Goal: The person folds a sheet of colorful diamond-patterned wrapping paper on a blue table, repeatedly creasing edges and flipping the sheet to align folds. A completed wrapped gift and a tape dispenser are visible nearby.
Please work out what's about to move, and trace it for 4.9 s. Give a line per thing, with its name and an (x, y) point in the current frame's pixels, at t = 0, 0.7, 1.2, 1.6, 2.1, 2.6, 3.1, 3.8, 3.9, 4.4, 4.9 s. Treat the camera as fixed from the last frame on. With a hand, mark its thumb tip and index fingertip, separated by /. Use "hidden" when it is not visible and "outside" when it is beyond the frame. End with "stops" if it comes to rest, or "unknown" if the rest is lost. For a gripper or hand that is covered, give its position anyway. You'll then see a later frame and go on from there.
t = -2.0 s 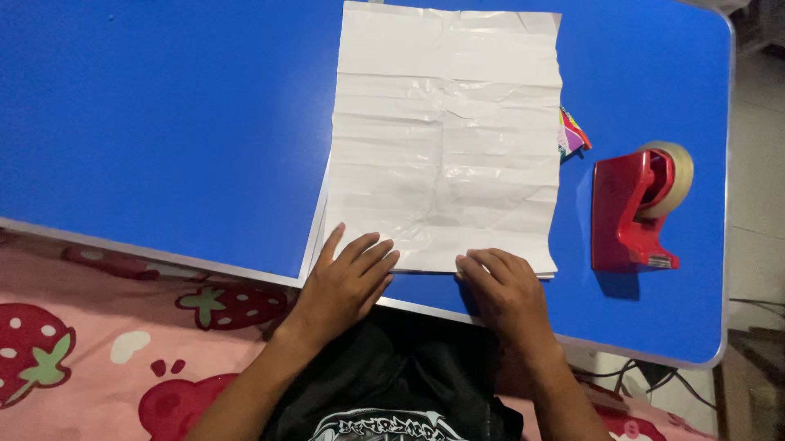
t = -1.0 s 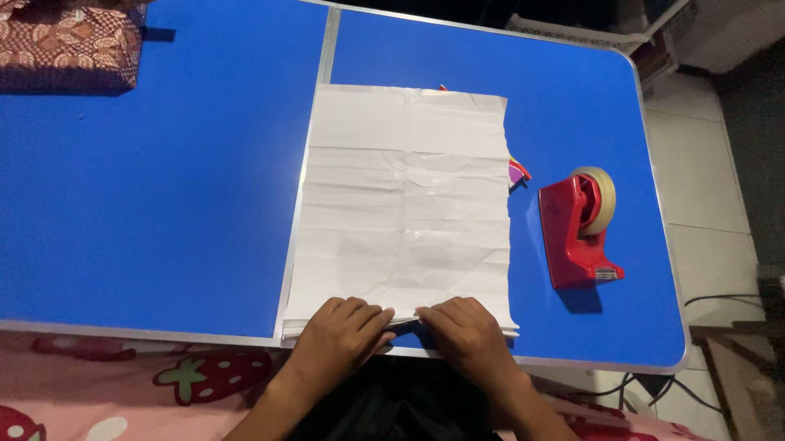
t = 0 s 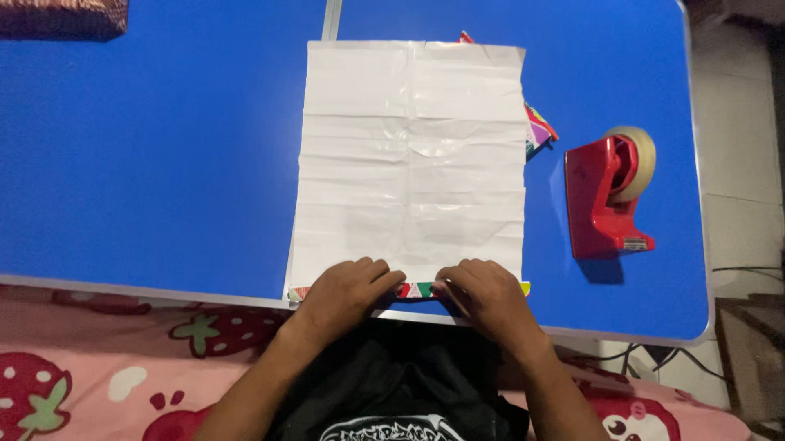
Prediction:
sheet of wrapping paper with white back: (411, 164) (400, 157) (399, 157) (396, 172) (395, 173) (396, 169) (395, 169) (393, 170) (395, 171) (402, 177) (403, 178)
left hand: (385, 291)/(400, 275) (390, 297)/(392, 279) (390, 320)/(408, 286) (399, 331)/(407, 291) (423, 342)/(426, 296) (424, 335)/(429, 288) (424, 334)/(429, 289) (423, 337)/(433, 295) (424, 337)/(433, 295) (421, 336)/(430, 299) (426, 319)/(441, 299)
right hand: (437, 288)/(444, 282) (422, 301)/(419, 278) (413, 327)/(417, 278) (436, 334)/(456, 286) (428, 344)/(450, 296) (429, 340)/(450, 291) (423, 340)/(447, 291) (451, 330)/(481, 286) (452, 333)/(482, 290) (459, 336)/(467, 306) (476, 329)/(470, 307)

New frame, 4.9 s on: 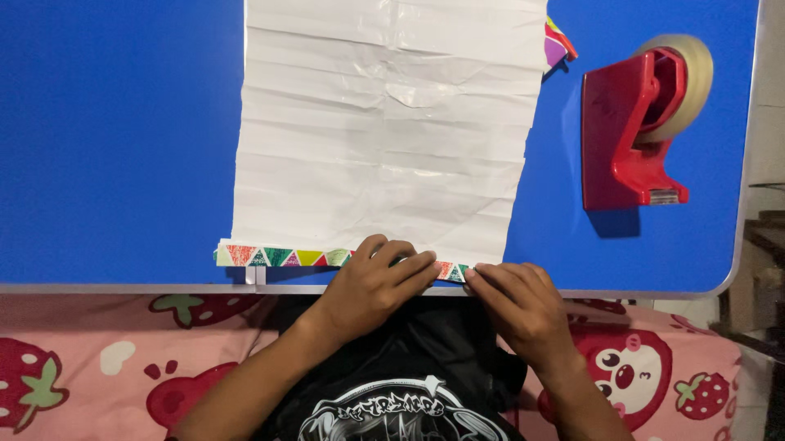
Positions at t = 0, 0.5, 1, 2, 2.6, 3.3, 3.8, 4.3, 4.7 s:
left hand: (420, 285)/(436, 263) (424, 295)/(432, 266) (430, 312)/(443, 268) (391, 305)/(376, 253) (405, 310)/(391, 257) (386, 311)/(370, 259) (395, 316)/(370, 259) (349, 320)/(310, 269) (355, 314)/(338, 275)
right hand: (477, 292)/(469, 270) (465, 294)/(470, 273) (437, 324)/(465, 276) (437, 302)/(461, 246) (428, 310)/(458, 255) (423, 318)/(448, 268) (381, 326)/(402, 267) (382, 321)/(400, 268) (384, 319)/(397, 269)

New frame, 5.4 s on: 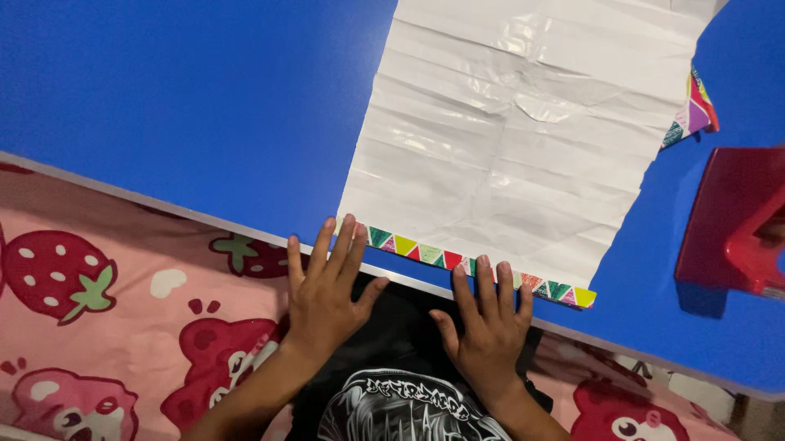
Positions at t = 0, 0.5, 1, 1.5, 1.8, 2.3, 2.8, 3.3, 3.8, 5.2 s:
sheet of wrapping paper with white back: (507, 129) (450, 105) (397, 153) (419, 154) (410, 153) (346, 218) (335, 217) (315, 233) stops
left hand: (389, 278)/(365, 227) (354, 268)/(360, 245) (411, 342)/(427, 328) (478, 373)/(496, 308) (478, 331)/(482, 258) (467, 354)/(453, 285) (497, 206)/(522, 154) (488, 204)/(488, 163) (485, 172)/(475, 153) (506, 139)/(499, 138)
right hand: (433, 309)/(458, 268) (448, 275)/(471, 225) (512, 264)/(556, 236) (538, 252)/(586, 213) (536, 251)/(590, 192) (500, 219)/(511, 190) (501, 180)/(503, 170) (488, 182)/(500, 178) (498, 142)/(503, 146) (507, 146)/(503, 149)

